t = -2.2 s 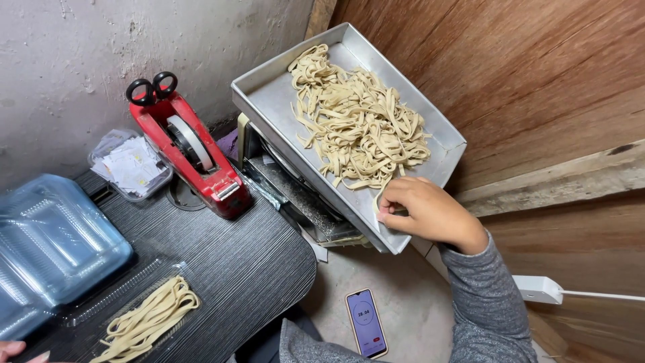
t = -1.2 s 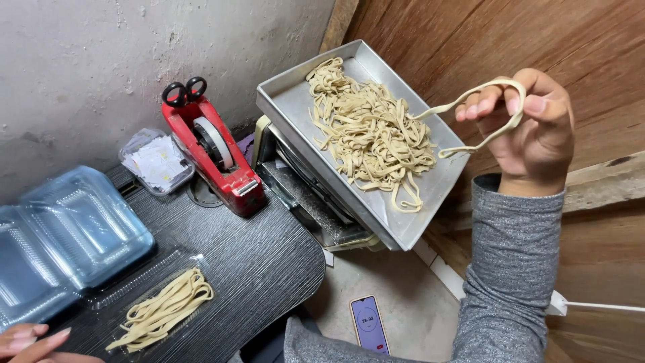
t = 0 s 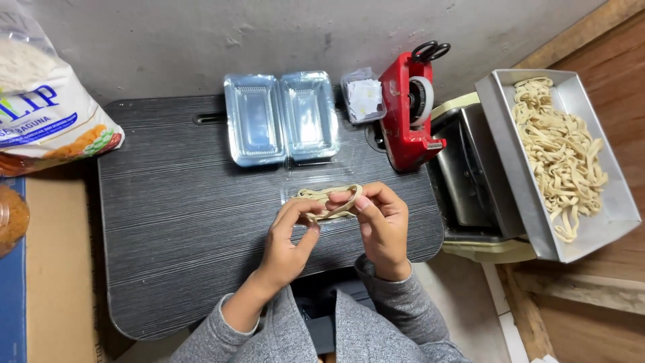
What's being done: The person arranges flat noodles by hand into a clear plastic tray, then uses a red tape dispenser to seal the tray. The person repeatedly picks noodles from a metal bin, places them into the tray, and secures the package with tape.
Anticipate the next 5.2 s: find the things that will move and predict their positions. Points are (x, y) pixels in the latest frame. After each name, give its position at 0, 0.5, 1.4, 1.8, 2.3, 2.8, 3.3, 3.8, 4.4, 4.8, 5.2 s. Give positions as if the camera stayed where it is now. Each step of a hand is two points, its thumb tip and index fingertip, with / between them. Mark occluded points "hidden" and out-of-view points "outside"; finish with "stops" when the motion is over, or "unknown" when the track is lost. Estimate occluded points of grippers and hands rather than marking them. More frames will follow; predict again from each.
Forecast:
long flat noodle strand: (353, 195) (360, 195) (351, 184) (358, 185) (367, 187) (365, 188) (357, 178) (341, 185) (334, 188) (333, 184) (326, 184)
left hand: (321, 225)/(319, 202) (344, 214)/(344, 212) (343, 217)/(321, 215) (321, 207)/(310, 215) (337, 214)/(335, 196) (356, 202)/(355, 198) (357, 189)/(360, 178) (342, 190)/(340, 187) (334, 197)/(332, 205) (333, 198)/(328, 198) (327, 200)/(326, 196)
right hand: (360, 198)/(354, 197) (365, 198)/(358, 197) (368, 205)/(358, 173) (377, 205)/(367, 172) (394, 212)/(375, 172) (386, 211)/(369, 183) (385, 207)/(376, 197) (364, 215)/(361, 205) (359, 216)/(357, 205) (367, 213)/(365, 205) (364, 212)/(363, 206)

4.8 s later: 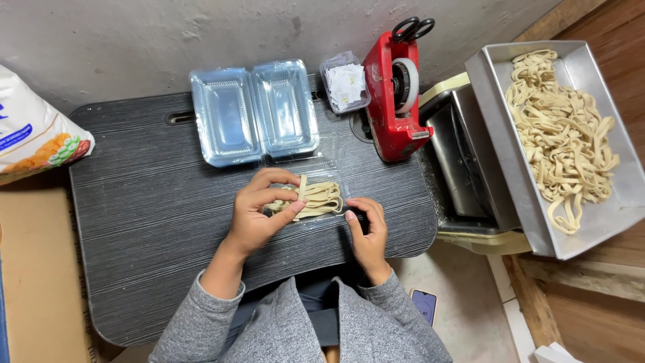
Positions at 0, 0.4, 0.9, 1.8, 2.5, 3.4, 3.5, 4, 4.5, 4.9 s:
long flat noodle strand: (302, 188) (295, 188) (321, 191) (324, 192) (324, 188) (309, 184) (311, 183) (318, 190) (310, 193) (307, 196)
left hand: (304, 203)/(298, 202) (297, 204)/(295, 200) (319, 201)/(322, 193) (308, 204)/(309, 195) (296, 200)/(296, 198) (295, 200)/(294, 194) (292, 198)/(291, 192) (284, 195)/(284, 194) (279, 208)/(276, 196) (278, 212)/(272, 202)
right hand: (349, 211)/(348, 203) (347, 210)/(346, 204) (345, 213)/(345, 204) (322, 192)/(313, 185) (327, 189)/(330, 170) (338, 186)/(341, 170) (342, 183)/(344, 169) (351, 185)/(352, 171) (341, 189)/(340, 175) (344, 202)/(341, 184)

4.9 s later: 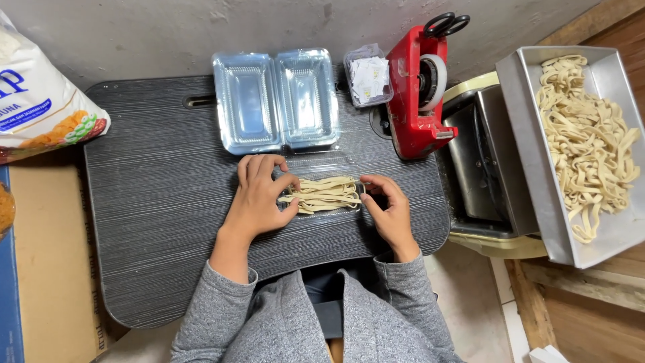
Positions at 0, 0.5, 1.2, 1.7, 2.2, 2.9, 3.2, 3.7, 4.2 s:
left hand: (297, 201)/(291, 190) (279, 201)/(275, 194) (295, 195)/(297, 187) (307, 209)/(300, 203) (308, 207)/(308, 193) (294, 193)/(292, 195) (291, 192)/(296, 186) (313, 196)/(313, 192) (310, 191)/(311, 187)
right hand: (363, 194)/(362, 176) (364, 201)/(360, 183) (362, 205)/(357, 186) (348, 201)/(355, 190) (360, 203)/(357, 197) (392, 208)/(388, 197) (569, 265)/(567, 258) (585, 224)/(582, 220) (589, 228)/(586, 225)

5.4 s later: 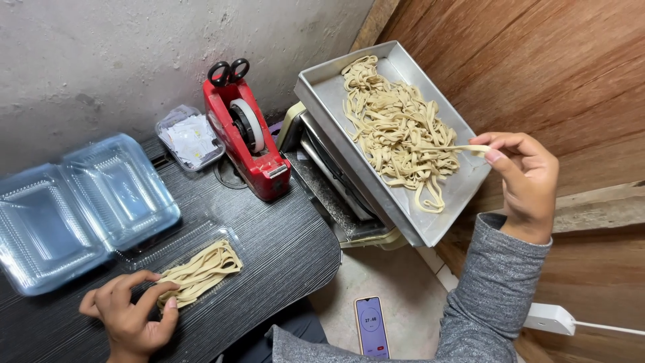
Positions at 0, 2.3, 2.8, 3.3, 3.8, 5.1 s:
clear plastic clamshell tray: (190, 264) (190, 264) (190, 264) (192, 262) (196, 264) (208, 270)
flat noodle strand: (466, 148) hidden (161, 312) (179, 272) hidden hidden
left hand: (169, 294)/(173, 289) (172, 317)/(171, 316) (167, 304)/(154, 287) (147, 293)/(145, 295) (145, 292)/(137, 294) (196, 315)/(187, 293)

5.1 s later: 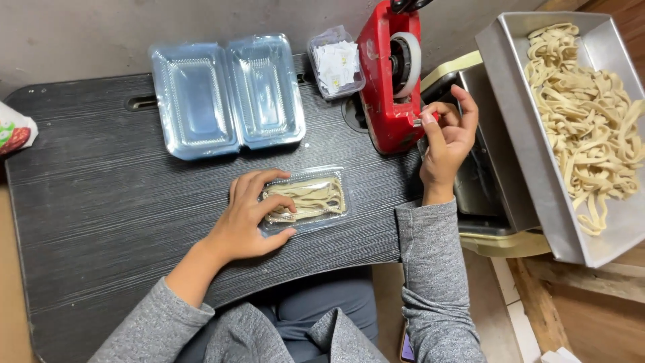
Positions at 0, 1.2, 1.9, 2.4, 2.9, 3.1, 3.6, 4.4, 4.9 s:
clear plastic clamshell tray: (305, 200) (307, 200) (308, 199) (308, 199) (310, 187) (308, 188) (302, 189) stops
piece of clear tape: (419, 120) (428, 130) (425, 130) (425, 131) (360, 207) (322, 230) (314, 220) stops
left hand: (294, 234)/(293, 210) (294, 228)/(293, 212) (296, 227)/(295, 210) (297, 227)/(296, 210) (301, 221)/(301, 201) (301, 224)/(304, 203) (298, 223)/(308, 206) (311, 216)/(306, 206) (308, 210)/(301, 207)
right hand: (426, 115)/(458, 90) (429, 131)/(448, 134) (421, 128)/(438, 108) (422, 129)/(438, 109) (360, 209)/(381, 185) (321, 233)/(339, 223) (313, 220)/(336, 221) (317, 220)/(336, 222) (319, 223)/(338, 228)

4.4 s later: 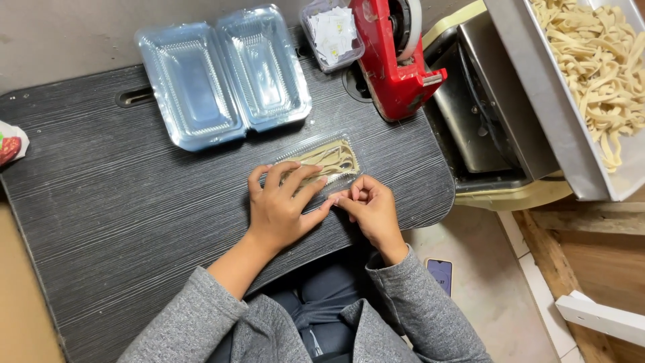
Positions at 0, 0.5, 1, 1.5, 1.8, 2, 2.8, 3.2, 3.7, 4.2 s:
left hand: (329, 194)/(323, 184) (325, 189)/(318, 187) (324, 188)/(318, 185) (325, 189)/(319, 183) (323, 197)/(321, 182) (321, 195)/(321, 181) (314, 191)/(318, 180) (313, 189)/(318, 180) (312, 187)/(317, 181) (314, 195)/(317, 183)
right hand: (333, 198)/(353, 198) (336, 201)/(356, 204) (337, 208)/(357, 218) (338, 246)/(355, 248) (334, 251)/(350, 247) (339, 242)/(347, 235) (337, 214)/(326, 205) (335, 209)/(325, 201) (332, 201)/(324, 200) (326, 203)/(323, 213)

